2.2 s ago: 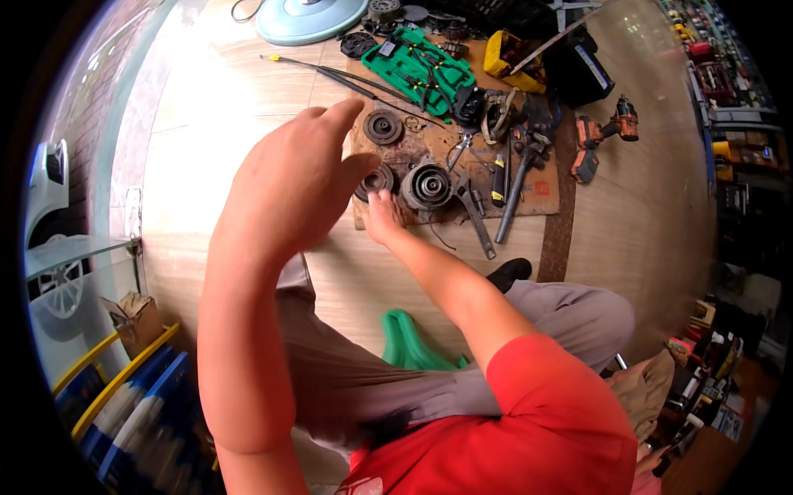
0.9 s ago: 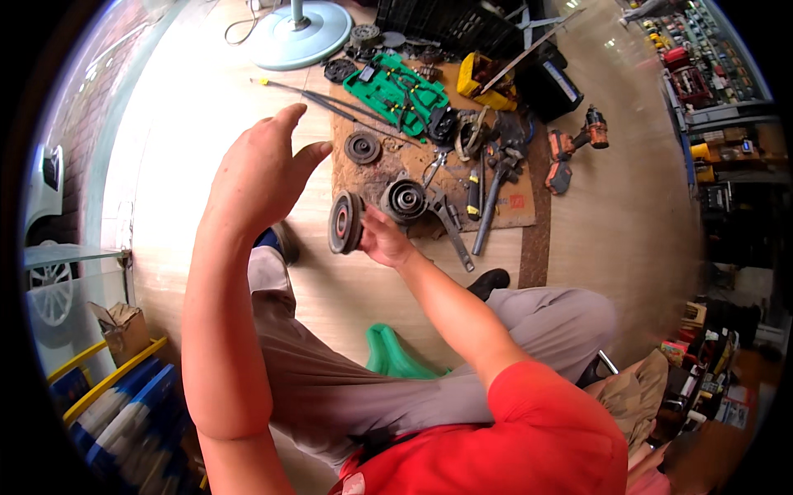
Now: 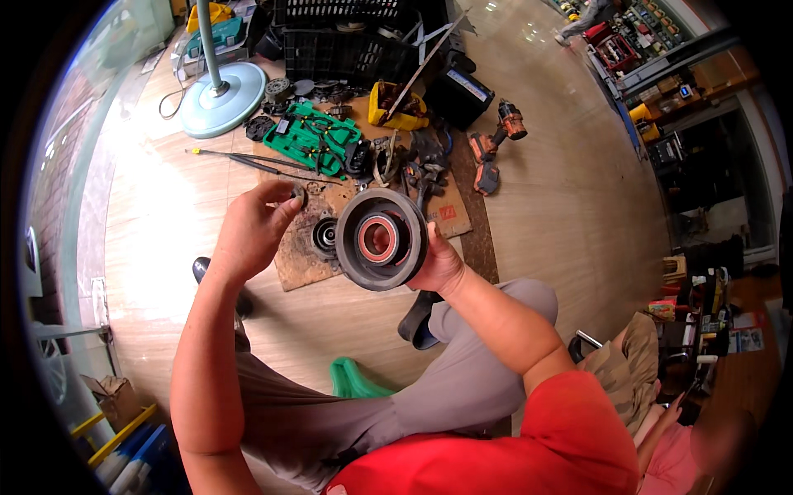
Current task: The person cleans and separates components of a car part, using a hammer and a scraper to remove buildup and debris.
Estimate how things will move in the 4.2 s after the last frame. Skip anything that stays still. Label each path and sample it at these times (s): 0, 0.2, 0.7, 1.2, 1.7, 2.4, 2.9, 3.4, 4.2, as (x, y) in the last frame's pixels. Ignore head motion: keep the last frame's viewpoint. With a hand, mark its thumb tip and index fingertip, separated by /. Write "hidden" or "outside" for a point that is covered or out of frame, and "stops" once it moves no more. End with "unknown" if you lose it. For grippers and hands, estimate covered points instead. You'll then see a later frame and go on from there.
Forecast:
round metal pulley with bearing: (380, 239) (383, 234) (416, 257) (396, 240) (373, 232) (371, 219) (365, 189) (357, 199) (396, 200)
left hand: (297, 201)/(288, 190) (306, 199)/(298, 188) (322, 202)/(313, 187) (332, 208)/(327, 202) (369, 236)/(363, 232) (363, 241)/(350, 239) (342, 204)/(336, 187) (329, 204)/(333, 193) (384, 195)/(382, 192)
right hand: (437, 221)/(373, 210) (437, 224)/(377, 205) (480, 250)/(404, 215) (448, 237)/(391, 211) (389, 242)/(380, 193) (355, 258)/(403, 184) (405, 185)/(418, 155) (396, 192)/(382, 192) (420, 207)/(416, 212)

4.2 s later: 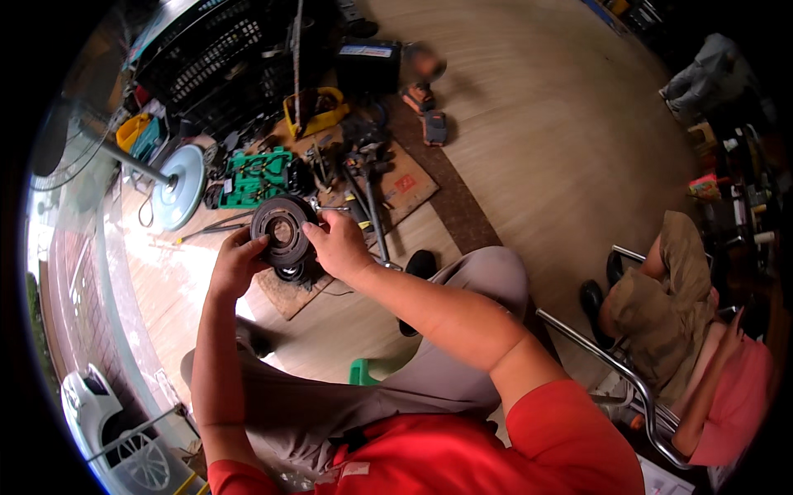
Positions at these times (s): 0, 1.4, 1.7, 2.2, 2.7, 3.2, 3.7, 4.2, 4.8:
round metal pulley with bearing: (283, 230) (236, 251) (221, 241) (235, 249) (249, 246) (253, 255) (260, 248) (267, 236) (293, 260)
left hand: (264, 235)/(273, 227) (237, 251)/(242, 238) (215, 250)/(223, 240) (232, 255)/(239, 249) (245, 255)/(251, 250) (247, 262)/(253, 257) (258, 255)/(262, 249) (260, 241)/(259, 243) (289, 266)/(283, 270)
right hand: (304, 225)/(313, 226) (239, 243)/(246, 227) (127, 69)/(144, 31) (249, 259)/(263, 242) (263, 252)/(276, 240) (267, 259)/(280, 256) (276, 259)/(283, 260) (276, 230)/(289, 225) (296, 259)/(316, 261)

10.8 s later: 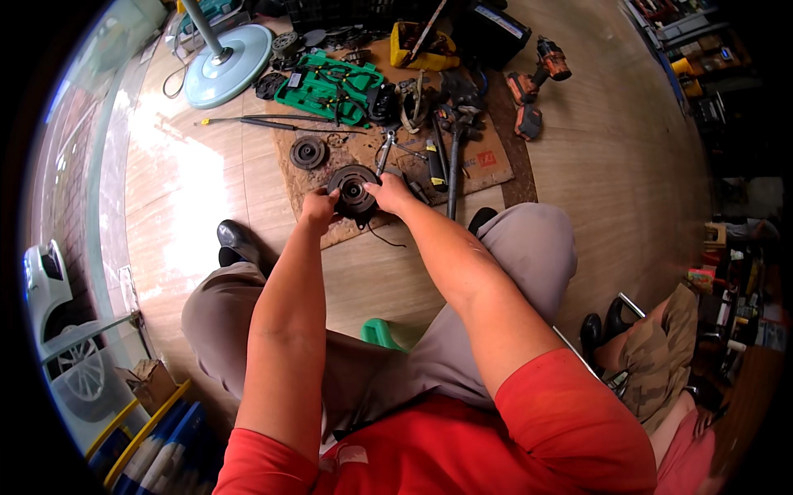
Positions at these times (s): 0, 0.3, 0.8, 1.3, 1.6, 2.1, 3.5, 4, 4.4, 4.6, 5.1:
ball-peen hammer with gray handle: (455, 166) (455, 166) (455, 166) (455, 166) (455, 166) (457, 163) (425, 180) (441, 156) (517, 149) (571, 146) (604, 163)
left hand: (338, 188)/(336, 192) (332, 190)/(332, 195) (337, 189)/(337, 190) (338, 187)/(334, 190) (337, 188)/(326, 184) (332, 191)/(325, 187) (404, 124)/(405, 114) (325, 175)/(316, 138) (356, 204)/(349, 176) (385, 224)/(379, 206) (417, 209)/(418, 205)
right hand: (367, 186)/(379, 182) (361, 184)/(372, 186) (365, 186)/(380, 181) (364, 186)/(381, 181) (404, 185)/(413, 192) (437, 198)/(448, 202) (377, 172)/(382, 136) (408, 148)/(429, 144) (488, 101)/(498, 106) (597, 64)/(595, 85) (623, 92)/(620, 105)

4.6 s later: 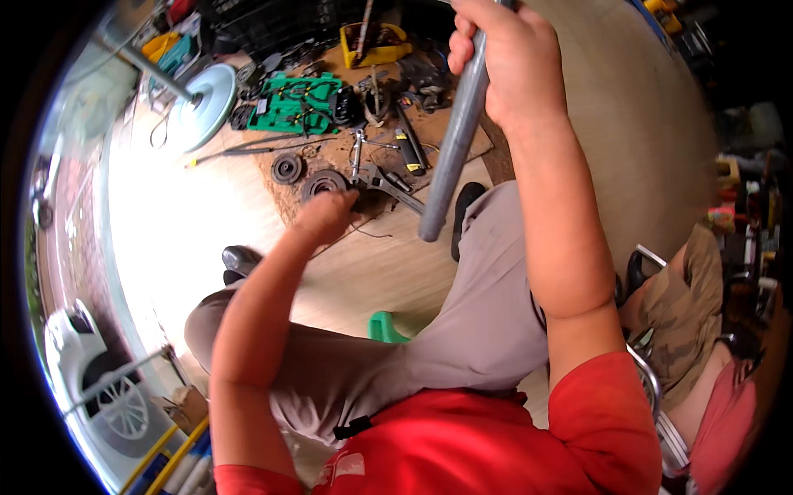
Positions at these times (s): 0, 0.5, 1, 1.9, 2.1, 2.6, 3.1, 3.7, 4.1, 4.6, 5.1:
ball-peen hammer with gray handle: (470, 93) (539, 105) (536, 92) (474, 110) (463, 120) (433, 150) (373, 176) (361, 179) (371, 175) (378, 180) (366, 189)
small metal socket: (399, 181) hidden hidden (299, 182) (302, 185) (305, 186) (312, 190) (306, 187) (301, 186) (298, 194) (303, 194)
left hand: (355, 220)/(348, 204) (398, 200)/(399, 195) (408, 186)/(407, 184) (308, 184)/(302, 177) (312, 187)/(306, 179) (315, 190)/(309, 180) (322, 190)/(318, 180) (323, 188)/(319, 183) (309, 188)/(302, 180) (308, 197)/(304, 188) (318, 197)/(313, 191)
right hand: outside/(464, 20) (530, 18)/(533, 34) (510, 48)/(517, 60) (404, 90)/(425, 83) (385, 116)/(403, 98) (372, 158)/(365, 153) (352, 178)/(351, 173) (341, 181)/(339, 174) (346, 175)/(345, 168) (354, 180)/(349, 174) (344, 187)/(342, 180)

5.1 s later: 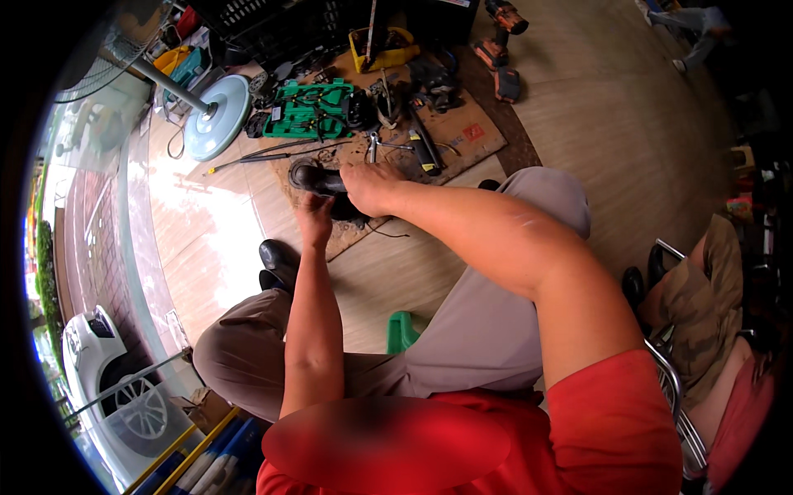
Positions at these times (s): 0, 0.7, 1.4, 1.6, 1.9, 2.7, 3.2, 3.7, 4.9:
ball-peen hammer with gray handle: (375, 186) (381, 187) (382, 180) (382, 182) (379, 180) (382, 184) (378, 166) (375, 174) (382, 169)
small metal socket: (318, 196) (325, 196) (331, 192) (332, 193) (333, 193) (324, 191) (319, 190) (324, 190) (331, 186)
right hand: (356, 186)/(354, 180) (358, 184)/(357, 178) (360, 182)/(362, 173) (363, 183)/(361, 177) (358, 184)/(359, 176) (365, 186)/(363, 179) (360, 167)/(355, 160) (358, 178)/(355, 173) (359, 170)/(360, 163)

